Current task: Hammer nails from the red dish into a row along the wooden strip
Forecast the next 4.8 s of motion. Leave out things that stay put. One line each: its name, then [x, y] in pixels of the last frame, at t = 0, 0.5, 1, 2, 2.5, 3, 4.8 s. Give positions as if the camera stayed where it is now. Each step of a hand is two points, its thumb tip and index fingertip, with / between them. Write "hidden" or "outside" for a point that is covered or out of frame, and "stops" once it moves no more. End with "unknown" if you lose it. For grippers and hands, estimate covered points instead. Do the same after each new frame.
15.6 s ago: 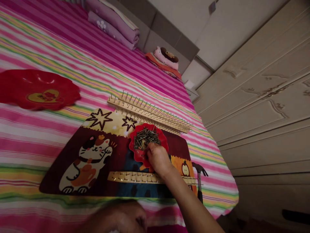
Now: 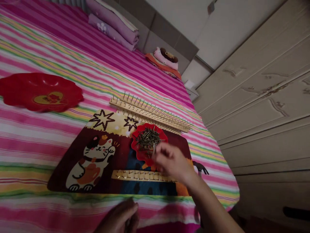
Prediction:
small metal nail: [155, 150] [144, 205] hidden hidden hidden hidden hidden
right hand: [153, 156]/[157, 159] [145, 210]/[144, 214] [161, 151]/[159, 150] [152, 151]/[154, 148] [153, 148]/[152, 147] [146, 133]/[144, 131] [148, 133]/[146, 131]

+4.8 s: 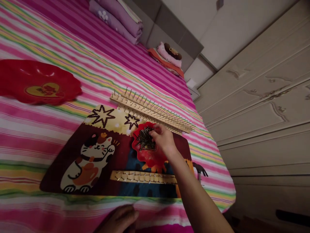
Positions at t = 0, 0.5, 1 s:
right hand: [150, 133]/[149, 130] [146, 151]/[142, 149] [144, 147]/[142, 147]

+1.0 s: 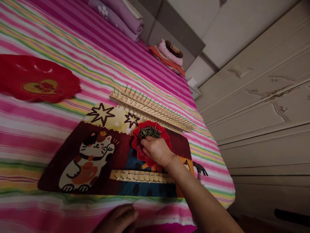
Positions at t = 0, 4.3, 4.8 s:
right hand: [144, 146]/[143, 147] [158, 148]/[150, 145] [152, 146]/[145, 143]

